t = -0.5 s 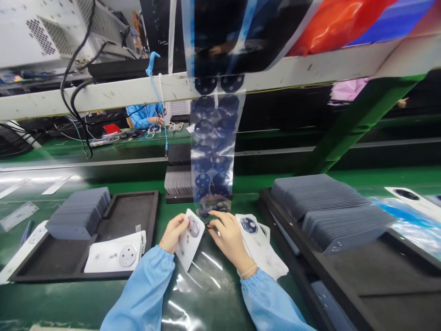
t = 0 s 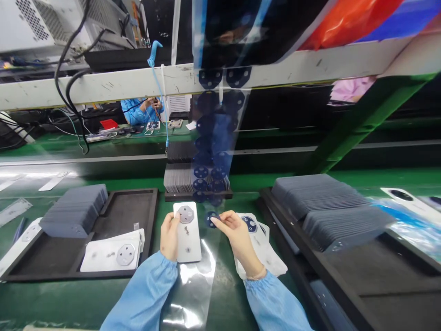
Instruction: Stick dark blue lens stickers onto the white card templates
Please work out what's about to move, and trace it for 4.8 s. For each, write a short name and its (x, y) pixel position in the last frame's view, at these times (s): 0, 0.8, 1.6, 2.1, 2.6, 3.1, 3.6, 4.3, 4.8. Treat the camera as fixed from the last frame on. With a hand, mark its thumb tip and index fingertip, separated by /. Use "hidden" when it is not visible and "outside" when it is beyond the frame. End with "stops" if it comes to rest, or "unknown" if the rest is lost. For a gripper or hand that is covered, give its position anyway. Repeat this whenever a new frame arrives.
white card template: (187, 233) (205, 241) (205, 242) (204, 244) (206, 245) (206, 252) (240, 239) (261, 244) (261, 244)
white card template: (110, 255) (110, 255) (110, 255) (110, 255) (110, 255) (110, 255) (110, 255) (110, 258) (171, 241)
dark blue lens sticker: (213, 220) (205, 223) (206, 225) (205, 224) (206, 225) (208, 230) (235, 217) (253, 225) (253, 225)
left hand: (182, 213)/(181, 217) (202, 224)/(203, 223) (203, 225)/(203, 224) (202, 224)/(203, 223) (206, 227)/(203, 225) (211, 232)/(203, 227) (172, 233)/(170, 214) (123, 251)/(119, 244) (170, 217)/(175, 217)
right hand: (213, 219)/(221, 221) (207, 223)/(216, 226) (207, 224)/(215, 226) (206, 224)/(215, 226) (205, 224)/(213, 226) (213, 218)/(211, 226) (236, 217)/(234, 210) (212, 213)/(222, 186) (210, 220)/(212, 199)

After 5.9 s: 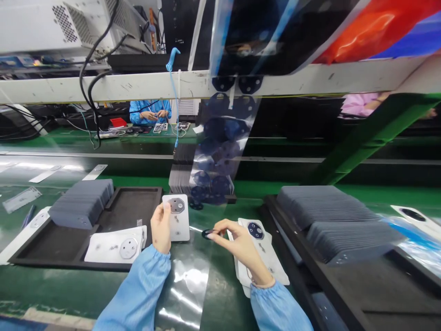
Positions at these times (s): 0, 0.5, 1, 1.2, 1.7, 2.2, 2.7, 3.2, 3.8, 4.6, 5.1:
white card template: (177, 219) (207, 244) (209, 242) (209, 243) (208, 243) (208, 245) (205, 245) (205, 243) (205, 246) (198, 243) (204, 245)
dark blue lens sticker: (208, 234) (208, 226) (209, 226) (208, 226) (208, 227) (207, 226) (204, 226) (206, 226) (207, 227) (198, 240) (212, 228)
left hand: (169, 203)/(171, 206) (203, 223)/(206, 223) (204, 224)/(206, 226) (204, 223)/(206, 225) (203, 224)/(206, 224) (206, 226)/(205, 225) (199, 222)/(201, 221) (201, 224)/(204, 223) (202, 224)/(205, 223) (195, 220)/(199, 220) (200, 221)/(201, 220)
right hand: (210, 234)/(214, 235) (209, 226)/(215, 229) (209, 225)/(214, 228) (209, 226)/(214, 229) (207, 226)/(212, 229) (209, 226)/(214, 228) (210, 230)/(210, 234) (207, 227)/(216, 229) (210, 231)/(207, 232) (205, 240)/(207, 244) (209, 228)/(216, 224)

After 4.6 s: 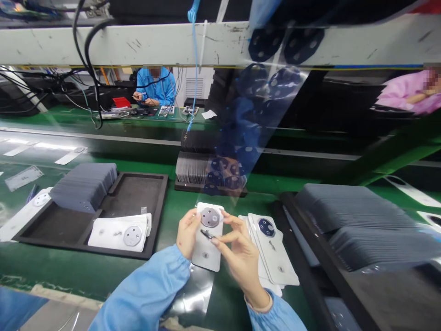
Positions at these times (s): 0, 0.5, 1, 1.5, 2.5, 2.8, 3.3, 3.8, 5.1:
white card template: (207, 237) (212, 240) (216, 242) (216, 241) (216, 242) (220, 245) (214, 246) (225, 251) (264, 252)
dark blue lens sticker: (208, 235) (221, 223) (218, 223) (218, 223) (218, 222) (223, 227) (218, 223) (226, 228) (267, 229)
left hand: (206, 213)/(209, 213) (211, 215)/(211, 213) (216, 219)/(217, 214) (218, 220)/(218, 214) (220, 226)/(214, 213) (228, 233)/(221, 220) (219, 222)/(215, 214) (227, 230)/(223, 219) (125, 238)/(129, 214)
right hand: (216, 236)/(218, 240) (220, 222)/(227, 219) (219, 221)/(225, 220) (219, 221)/(225, 219) (221, 222)/(229, 213) (221, 221)/(231, 207) (229, 222)/(224, 205) (235, 220)/(231, 222) (269, 231)/(277, 215)

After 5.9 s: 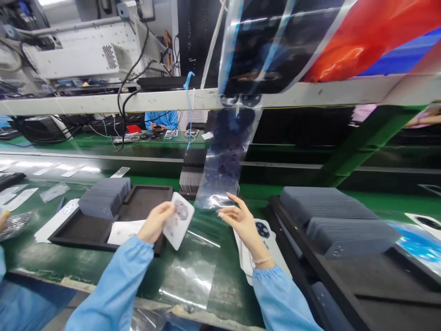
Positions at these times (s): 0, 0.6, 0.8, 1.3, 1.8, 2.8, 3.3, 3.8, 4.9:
white card template: (178, 221) (208, 220) (206, 220) (199, 214) (211, 227) (210, 236) (207, 238) (215, 236) (217, 236)
dark blue lens sticker: hidden (216, 200) (214, 204) (228, 212) (216, 212) (215, 219) stops
clear film strip of lens stickers: (226, 156) (232, 149) (233, 150) (229, 146) stops
left hand: (176, 205)/(177, 208) (207, 209)/(205, 214) (206, 208)/(208, 213) (196, 203)/(194, 207) (212, 215)/(212, 215) (213, 218)/(213, 225) (213, 220)/(214, 224) (215, 221)/(210, 207) (217, 232)/(214, 209)
right hand: (221, 212)/(228, 194) (219, 207)/(213, 196) (219, 215)/(209, 211) (224, 212)/(231, 212) (220, 214)/(218, 212) (229, 214)/(224, 228) (213, 218)/(217, 218) (216, 217)/(219, 216) (214, 219)/(217, 221)

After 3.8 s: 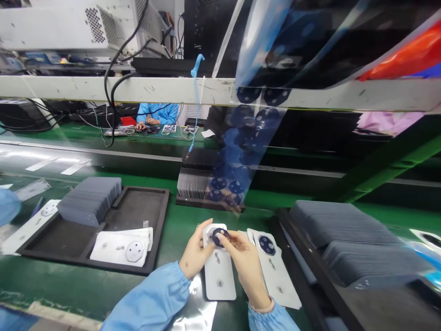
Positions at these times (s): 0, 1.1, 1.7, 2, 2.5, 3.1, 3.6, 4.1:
white card template: (218, 262) (220, 261) (220, 261) (219, 261) (217, 261) (218, 259) (209, 259) hidden
dark blue lens sticker: (220, 237) (219, 240) (218, 240) (218, 240) (218, 240) (218, 240) (210, 237) hidden
left hand: (218, 240)/(210, 220) (220, 252)/(215, 222) (220, 250)/(213, 221) (221, 248)/(214, 221) (220, 250)/(215, 222) (222, 248)/(215, 223) (212, 233)/(206, 221) (203, 237)/(199, 216)
right hand: (219, 234)/(222, 232) (216, 236)/(218, 237) (216, 236)/(218, 237) (216, 236)/(218, 237) (216, 237)/(218, 238) (214, 236)/(234, 218) (213, 239)/(212, 230) unknown

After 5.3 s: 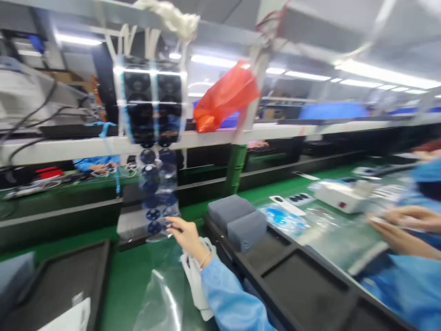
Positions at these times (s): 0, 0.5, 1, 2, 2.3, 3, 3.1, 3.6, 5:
white card template: hidden hidden (150, 255) (154, 274) (162, 278) (165, 277) (165, 278) (165, 277) (154, 292)
dark blue lens sticker: hidden (162, 235) (176, 228) (165, 255) (159, 259) (163, 260) (163, 259) (163, 260) (151, 267)
clear film strip of lens stickers: (159, 193) (149, 196) (157, 190) (159, 187) stops
right hand: (169, 228)/(166, 220) (158, 240)/(156, 226) (170, 238)/(175, 215) (168, 250)/(174, 247) (160, 256)/(167, 254) stops

